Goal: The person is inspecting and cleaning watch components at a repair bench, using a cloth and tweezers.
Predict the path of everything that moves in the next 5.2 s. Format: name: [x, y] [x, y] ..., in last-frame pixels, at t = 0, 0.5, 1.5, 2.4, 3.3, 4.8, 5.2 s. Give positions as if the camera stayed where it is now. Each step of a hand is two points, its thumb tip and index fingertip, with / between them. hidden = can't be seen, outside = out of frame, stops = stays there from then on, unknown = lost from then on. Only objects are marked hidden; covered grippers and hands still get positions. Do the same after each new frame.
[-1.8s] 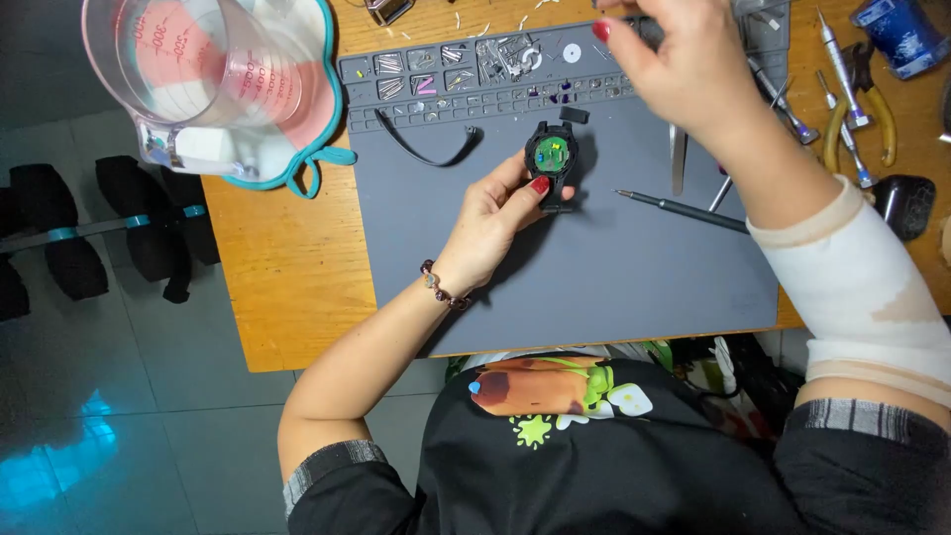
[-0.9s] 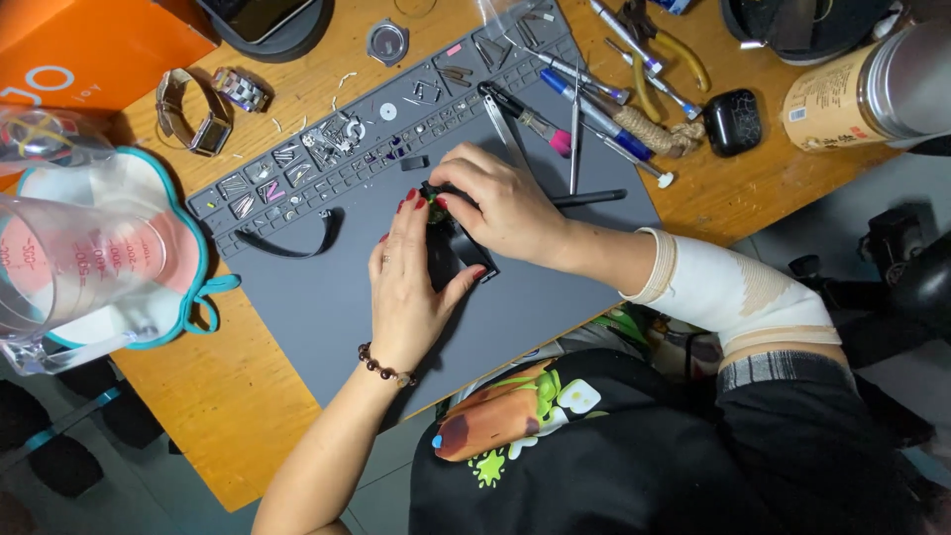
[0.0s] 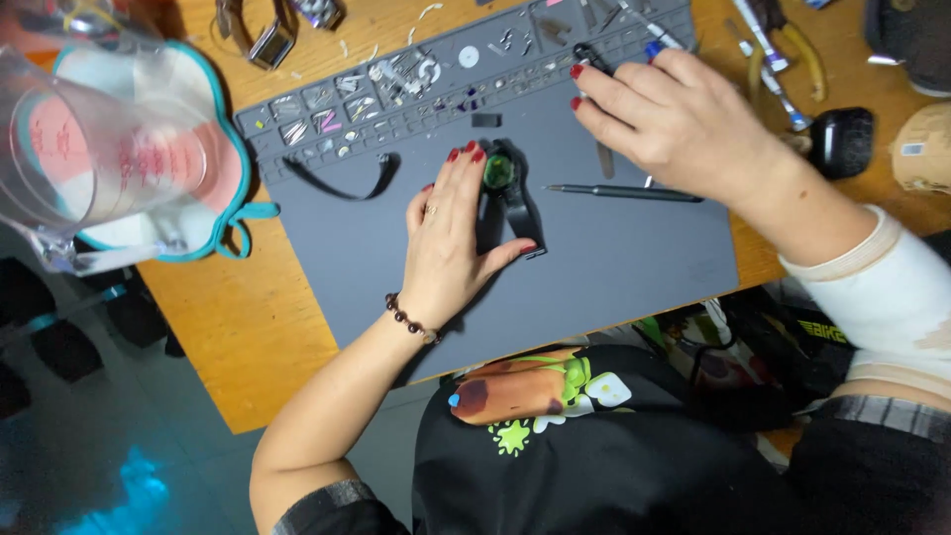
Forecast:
round green circuit board: [499, 171] [499, 171] [499, 171] [496, 175] [521, 128] [510, 131] [510, 131]
metal tweezers: [600, 140] [611, 111] [587, 118] [545, 166] [583, 119] [522, 181] [539, 159]
left hand: [532, 246]/[481, 160] [532, 247]/[446, 146] stops
right hand: [613, 101]/[589, 104] [588, 131]/[568, 107] [552, 124]/[544, 102] [512, 169]/[509, 161] [545, 121]/[541, 115] [506, 173]/[508, 177] [514, 162]/[516, 158]

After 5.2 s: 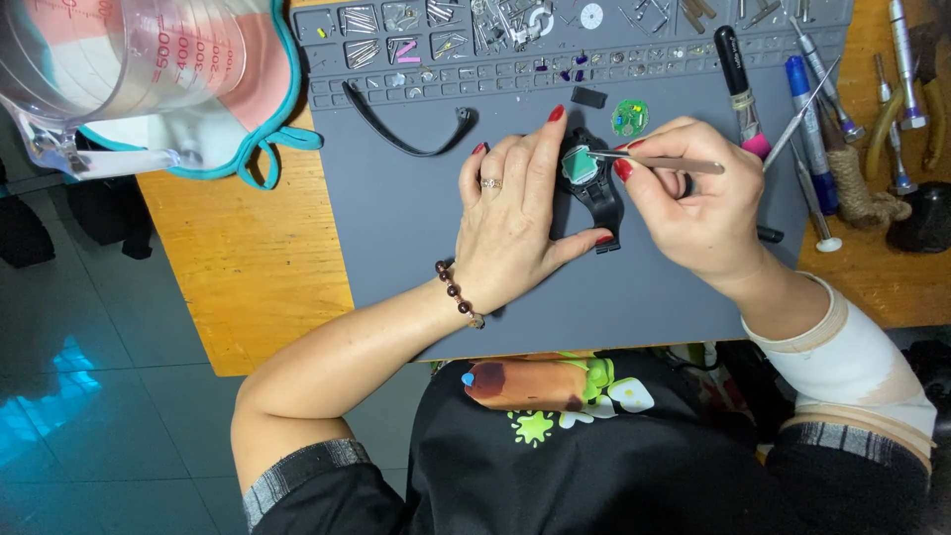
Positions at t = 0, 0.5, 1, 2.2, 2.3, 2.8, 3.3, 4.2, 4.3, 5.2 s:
metal tweezers: [657, 160] [648, 184] [612, 216] [611, 221] [612, 221] [609, 223] [587, 216] [713, 203] [679, 224] [609, 238]
left hand: [614, 238]/[554, 119] [610, 241]/[557, 118] [603, 229]/[556, 120] [592, 221]/[561, 124] [592, 221]/[560, 123] [591, 223]/[560, 123] [588, 219]/[558, 121] [603, 227]/[559, 127] [607, 230]/[560, 127] [602, 221]/[553, 149]
right hand: [625, 155]/[630, 153] [609, 182]/[618, 173] [597, 200]/[598, 201] [593, 204]/[599, 199] [591, 205]/[602, 203] [591, 200]/[598, 196] [586, 212]/[595, 217] [684, 176]/[704, 161] [655, 192]/[668, 175] [602, 209]/[606, 203]

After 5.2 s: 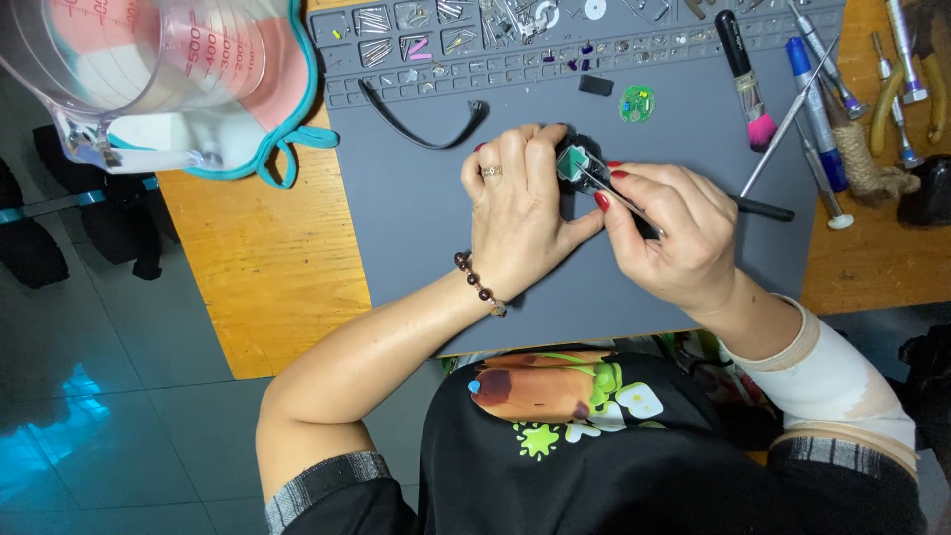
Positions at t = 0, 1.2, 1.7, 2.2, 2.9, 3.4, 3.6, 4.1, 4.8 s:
black watch case with strap: [578, 165] [574, 164] [597, 162] [603, 164] [601, 158] [601, 155] [602, 155] [607, 160] [611, 161]
white-rimmed teal display module: [572, 162] [572, 162] [572, 162] [572, 162] [572, 162] [572, 162] [572, 162] [605, 151] [604, 155]
metal tweezers: [621, 199] [617, 176] [717, 68] stops
dark pen-shaped craft knife: [750, 207] [750, 207] [750, 207] [739, 183] [652, 139] [654, 130] [654, 128] [685, 135] [726, 166]
left hand: [610, 204]/[558, 136] [602, 213]/[558, 136] [605, 210]/[591, 114] [619, 209]/[596, 114] [611, 213]/[575, 104] [613, 207]/[571, 99] [615, 205]/[581, 106] [614, 204]/[600, 125] [617, 209]/[597, 134]
right hand: [609, 187]/[613, 181] [597, 170]/[590, 170] [770, 117]/[817, 82] [728, 186]/[735, 177] [696, 155]/[687, 153] [711, 165]/[699, 168] [718, 121]/[703, 122] [698, 140]/[681, 127] [724, 185]/[728, 166]

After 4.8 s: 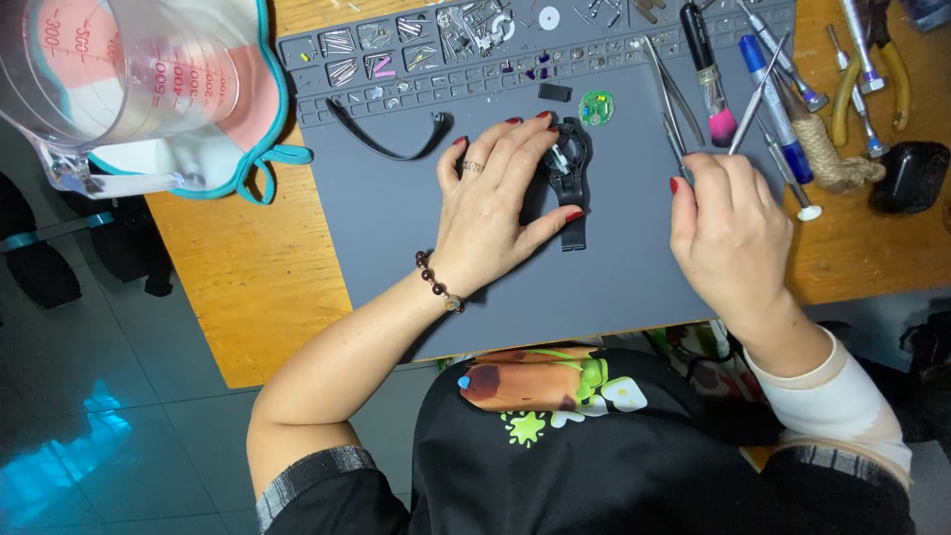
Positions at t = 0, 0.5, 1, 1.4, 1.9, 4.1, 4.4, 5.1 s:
black watch case with strap: [569, 163] [562, 166] [561, 167] [555, 167] [610, 158] [563, 150] [553, 141] [555, 154]
white-rimmed teal display module: [560, 158] [599, 123] [610, 134] hidden hidden [616, 122] stops
dark pen-shaped craft knife: [682, 163] [704, 189] [726, 214] stops
left hand: [578, 210]/[554, 138] [576, 217]/[542, 126] [566, 213]/[549, 128] [529, 184]/[534, 125] [588, 197]/[599, 138] [565, 185]/[547, 93] [548, 177]/[522, 83] [548, 186]/[531, 95]
right hand: [686, 181]/[688, 163] [619, 120]/[616, 126] [624, 122]/[619, 104] [584, 143]/[582, 151] [616, 131]/[599, 119] unknown

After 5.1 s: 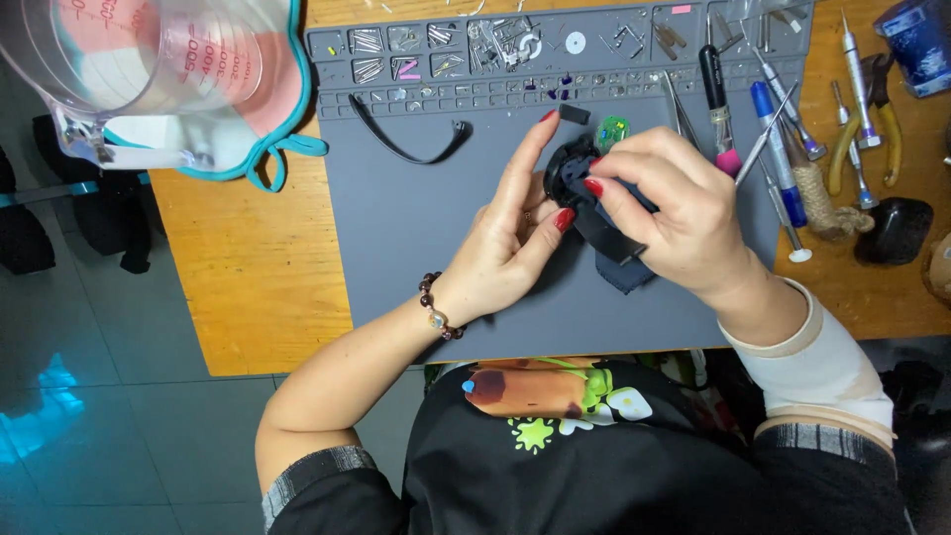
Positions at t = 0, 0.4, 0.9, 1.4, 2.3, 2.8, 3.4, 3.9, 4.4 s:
black watch case with strap: [572, 181] [585, 189] [580, 186] [568, 181] [576, 183] [577, 187] [593, 201] [583, 199] [573, 213]
dark blue-grey cleaning cloth: [624, 245] [623, 200] [627, 199] [600, 209] [608, 218] [606, 216] [686, 241] [624, 245] [625, 236]
left hand: [562, 211]/[556, 123] [565, 217]/[579, 142] [556, 204]/[581, 137] [551, 184]/[568, 133] [556, 187]/[571, 135] [558, 199]/[574, 141] [574, 208]/[597, 150] [592, 244]/[584, 174] [586, 228]/[571, 172]
right hand: [597, 175]/[598, 164] [604, 191]/[597, 174] [610, 203]/[591, 179] [605, 211]/[569, 188] [624, 198]/[594, 185] [629, 199]/[596, 179] [678, 211]/[665, 204] [604, 210]/[600, 209] [624, 204]/[628, 156]

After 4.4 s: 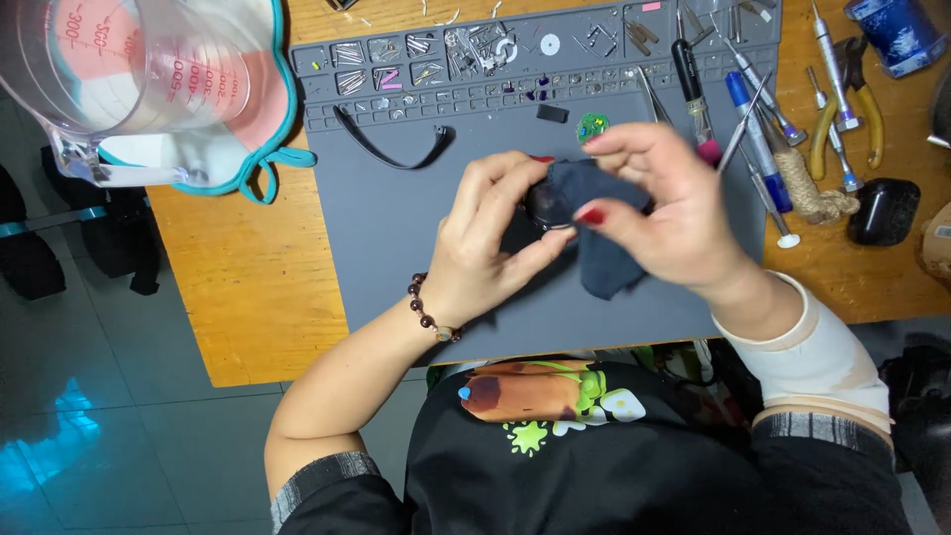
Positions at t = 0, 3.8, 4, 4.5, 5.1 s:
black watch case with strap: [548, 202] [485, 136] [495, 129] [527, 156] [491, 125]
dark blue-grey cleaning cloth: [603, 223] hidden hidden [632, 134] hidden
left hand: [563, 217]/[543, 162] [445, 127]/[519, 123] [456, 130]/[514, 112] [490, 152]/[529, 135] [457, 130]/[501, 106]

